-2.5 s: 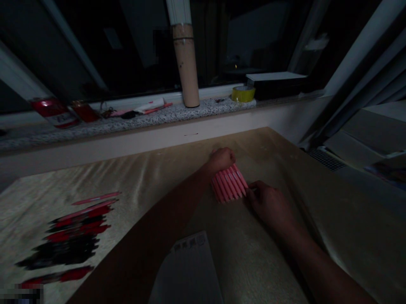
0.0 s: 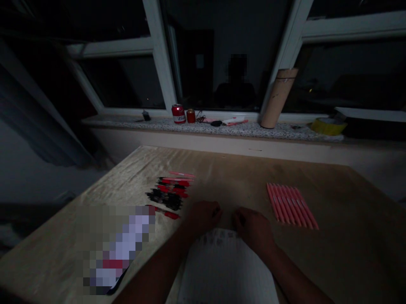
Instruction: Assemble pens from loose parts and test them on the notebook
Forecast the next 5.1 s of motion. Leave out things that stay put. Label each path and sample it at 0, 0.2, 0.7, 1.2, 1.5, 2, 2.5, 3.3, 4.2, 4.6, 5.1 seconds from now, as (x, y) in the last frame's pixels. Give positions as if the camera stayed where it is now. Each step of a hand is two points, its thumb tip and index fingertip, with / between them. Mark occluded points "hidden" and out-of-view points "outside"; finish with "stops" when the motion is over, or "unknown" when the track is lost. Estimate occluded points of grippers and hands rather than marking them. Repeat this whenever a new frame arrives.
black click pen with clear barrel: hidden hidden hidden hidden hidden hidden hidden hidden (226, 206) (227, 199) (228, 197)
left hand: (222, 212)/(219, 214) (222, 214)/(219, 214) (217, 202)/(216, 206) (217, 202)/(215, 206) (218, 204)/(217, 208) (217, 210)/(215, 210) (174, 213)/(178, 203) unknown
right hand: (236, 215)/(237, 221) (236, 215)/(236, 218) (238, 213)/(237, 218) (239, 213)/(238, 218) (239, 213)/(238, 218) (238, 213)/(238, 218) (238, 213)/(238, 217) (238, 213)/(237, 217) (238, 209)/(236, 209) (248, 200)/(247, 205) (249, 200)/(247, 205)

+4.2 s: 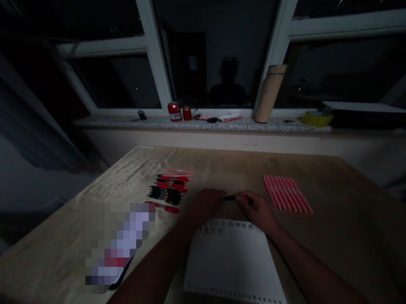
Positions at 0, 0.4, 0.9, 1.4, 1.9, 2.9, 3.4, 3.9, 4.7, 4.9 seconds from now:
black click pen with clear barrel: (226, 198) (227, 191) (227, 189) (233, 187) (234, 190) stops
left hand: (222, 203)/(226, 195) (213, 196)/(214, 190) (211, 192)/(211, 186) (216, 193)/(215, 189) (219, 193)/(218, 189) stops
right hand: (238, 199)/(236, 200) (246, 190)/(246, 195) (247, 189)/(246, 196) (257, 180)/(245, 183) (257, 184)/(242, 187) (259, 185)/(244, 187) stops

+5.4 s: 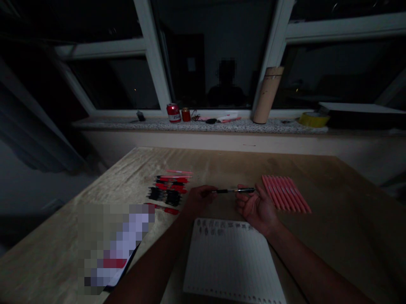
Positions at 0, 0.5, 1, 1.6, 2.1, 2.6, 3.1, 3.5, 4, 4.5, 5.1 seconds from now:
black click pen with clear barrel: (233, 191) (232, 196) (235, 200) (235, 200) (235, 191) (235, 194) (235, 193) (235, 193) (235, 193) (237, 192) (239, 189)
left hand: (217, 195)/(217, 191) (220, 198)/(221, 195) (222, 199)/(221, 202) (223, 195)/(219, 206) (224, 183)/(220, 192) (221, 189)/(219, 194) (223, 189)/(220, 195) (222, 187)/(218, 198) (222, 187)/(219, 195) (221, 185)/(217, 195) (216, 186)/(214, 186)
right hand: (254, 184)/(242, 187) (235, 200)/(233, 195) (232, 202)/(228, 201) (232, 202)/(228, 201) (231, 193)/(228, 191) (231, 196)/(228, 193) (232, 195)/(228, 192) (231, 196)/(227, 192) (232, 196)/(228, 192) (233, 196)/(230, 191) (235, 192)/(234, 189)

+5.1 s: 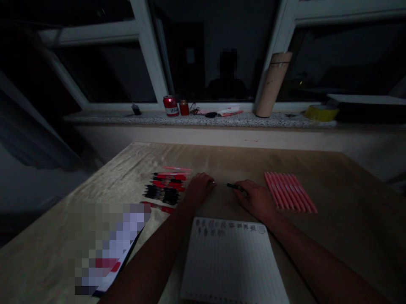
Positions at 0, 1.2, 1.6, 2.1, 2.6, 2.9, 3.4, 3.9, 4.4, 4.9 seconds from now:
black click pen with clear barrel: (240, 187) (239, 189) (240, 188) (240, 189) (241, 188) (241, 188) (239, 190) (240, 190) (255, 185) (248, 187)
left hand: (216, 184)/(213, 184) (215, 183)/(218, 182) (215, 185)/(219, 178) (221, 185)/(221, 186) (212, 183)/(213, 184) (212, 183)/(212, 184) (218, 185)/(218, 184) (215, 188)/(214, 188) (210, 185)/(210, 187) (210, 185)/(210, 186)
right hand: (236, 191)/(234, 187) (235, 191)/(233, 187) (236, 191)/(234, 186) (236, 192)/(233, 187) (238, 191)/(235, 186) (237, 191)/(235, 187) (235, 193)/(232, 189) (237, 193)/(234, 189) (252, 188)/(252, 187) (245, 190)/(243, 186)

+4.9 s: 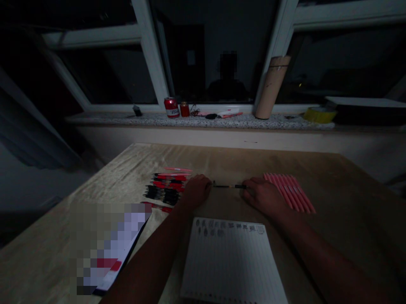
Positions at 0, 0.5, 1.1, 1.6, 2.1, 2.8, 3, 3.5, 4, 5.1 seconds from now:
black click pen with clear barrel: (247, 187) (237, 193) (240, 189) (241, 188) (237, 192) (234, 188) stops
black pen grip section: hidden (228, 191) (222, 182) stops
left hand: (210, 185)/(209, 187) (223, 195)/(223, 190) (218, 185)/(218, 183) (221, 183)/(221, 181) (227, 193)/(227, 190) (222, 186)/(220, 192) (222, 187)/(219, 192) (222, 188)/(220, 189) (220, 183)/(218, 193) (219, 183)/(216, 193)
right hand: (245, 191)/(242, 187) (236, 196)/(230, 190) (239, 192)/(238, 190) (241, 191)/(239, 188) (238, 195)/(234, 191) (239, 193)/(235, 189) (239, 193)/(235, 190) stops

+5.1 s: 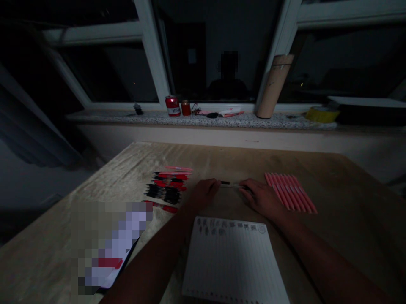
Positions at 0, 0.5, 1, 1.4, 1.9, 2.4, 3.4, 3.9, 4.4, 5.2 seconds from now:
left hand: (221, 182)/(217, 192) (223, 187)/(222, 189) (221, 187)/(220, 189) (221, 187)/(220, 188) (221, 186)/(218, 188) (221, 186)/(218, 187) (227, 194)/(225, 193) (224, 192)/(222, 193) (227, 195)/(229, 192) (219, 190)/(218, 191)
right hand: (242, 191)/(239, 188) (242, 187)/(239, 184) (246, 186)/(243, 183) (245, 187)/(242, 184) (241, 189)/(240, 186) (237, 195)/(233, 192) (237, 195)/(231, 192) (240, 194)/(235, 190) (235, 197)/(229, 193) (240, 193)/(238, 187)

